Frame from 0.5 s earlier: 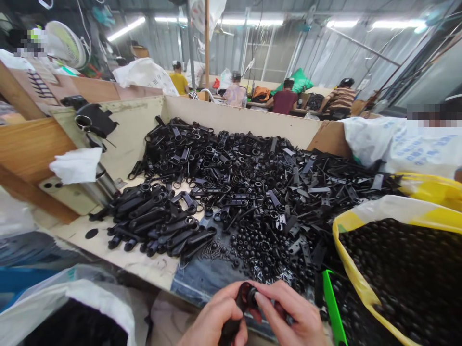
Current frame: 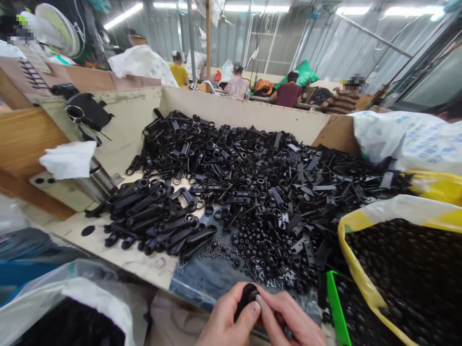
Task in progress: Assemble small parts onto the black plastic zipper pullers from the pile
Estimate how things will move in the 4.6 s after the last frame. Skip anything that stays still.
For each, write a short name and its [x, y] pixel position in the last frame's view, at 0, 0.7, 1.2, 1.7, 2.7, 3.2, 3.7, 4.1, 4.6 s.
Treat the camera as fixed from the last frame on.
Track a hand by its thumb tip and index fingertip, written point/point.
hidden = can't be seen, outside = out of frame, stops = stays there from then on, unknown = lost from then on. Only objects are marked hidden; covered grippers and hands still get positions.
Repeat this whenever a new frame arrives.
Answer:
black plastic zipper puller: [245, 304] [227, 321] [222, 326] [218, 315] [221, 271] [217, 273] [211, 272] [208, 271] [207, 278]
left hand: [260, 301]/[263, 297] [227, 331]/[235, 295] [238, 342]/[235, 331] [227, 326]/[228, 314] [223, 269]/[225, 271] [226, 271]/[223, 279] [226, 266]/[220, 281] [229, 263]/[220, 281] [228, 271]/[220, 287]

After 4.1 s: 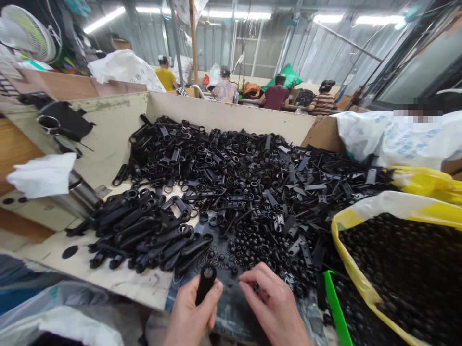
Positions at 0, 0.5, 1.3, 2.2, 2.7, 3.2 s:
black plastic zipper puller: [205, 285] [204, 293] [212, 297] [223, 300] [236, 308] [237, 314]
left hand: [227, 276]/[219, 295] [227, 283]/[219, 300] [236, 294]/[231, 310] [243, 301]/[238, 317] [252, 306]/[245, 317] [251, 335]/[248, 311]
right hand: [244, 277]/[240, 286] [256, 296]/[249, 295] [242, 297]/[236, 304] [247, 310]/[241, 316] [257, 313]/[253, 310] [253, 311]/[246, 309]

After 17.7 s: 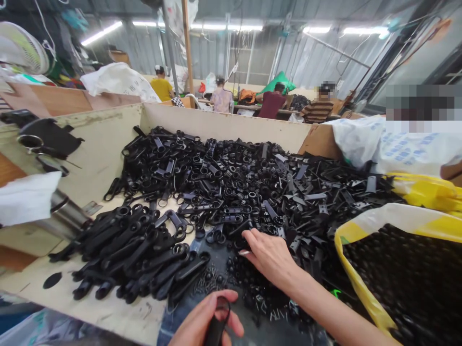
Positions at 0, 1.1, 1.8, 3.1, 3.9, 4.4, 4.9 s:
black plastic zipper puller: [217, 325] outside outside outside [177, 333] [211, 328] [213, 340]
thin white stick tool: [244, 253] hidden hidden hidden [232, 317] outside hidden
left hand: [216, 289]/[237, 298] outside outside outside [205, 327]/[191, 325] [231, 324]/[226, 332] [237, 332]/outside
right hand: [247, 250]/[246, 243] outside/[246, 345] outside outside [236, 302]/[233, 313] [238, 329]/[231, 339] [241, 338]/outside

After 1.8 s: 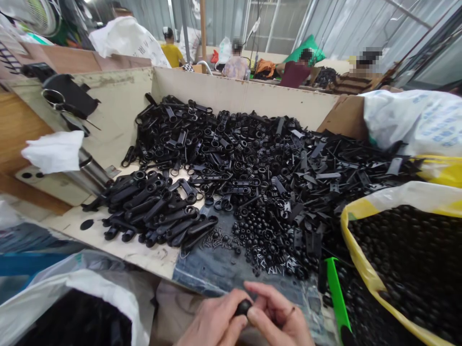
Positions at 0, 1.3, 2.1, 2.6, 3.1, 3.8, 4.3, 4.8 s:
black plastic zipper puller: [243, 309] [223, 318] [189, 269] [217, 269] [219, 275] [210, 272] [206, 266] [212, 271]
thin white stick tool: hidden hidden [235, 265] [244, 301] hidden hidden hidden [257, 279]
left hand: [247, 310]/[253, 309] [233, 317]/[238, 312] [212, 267]/[200, 266] [235, 267]/[229, 274] [240, 270]/[234, 285] [230, 265]/[228, 273] [230, 262]/[224, 272] [232, 265]/[229, 279]
right hand: [254, 306]/[244, 285] [236, 317]/[226, 292] [239, 255]/[236, 263] [240, 271]/[234, 278] [242, 276]/[239, 285] [247, 263]/[240, 265] [278, 251]/[271, 252] [259, 265]/[253, 273]

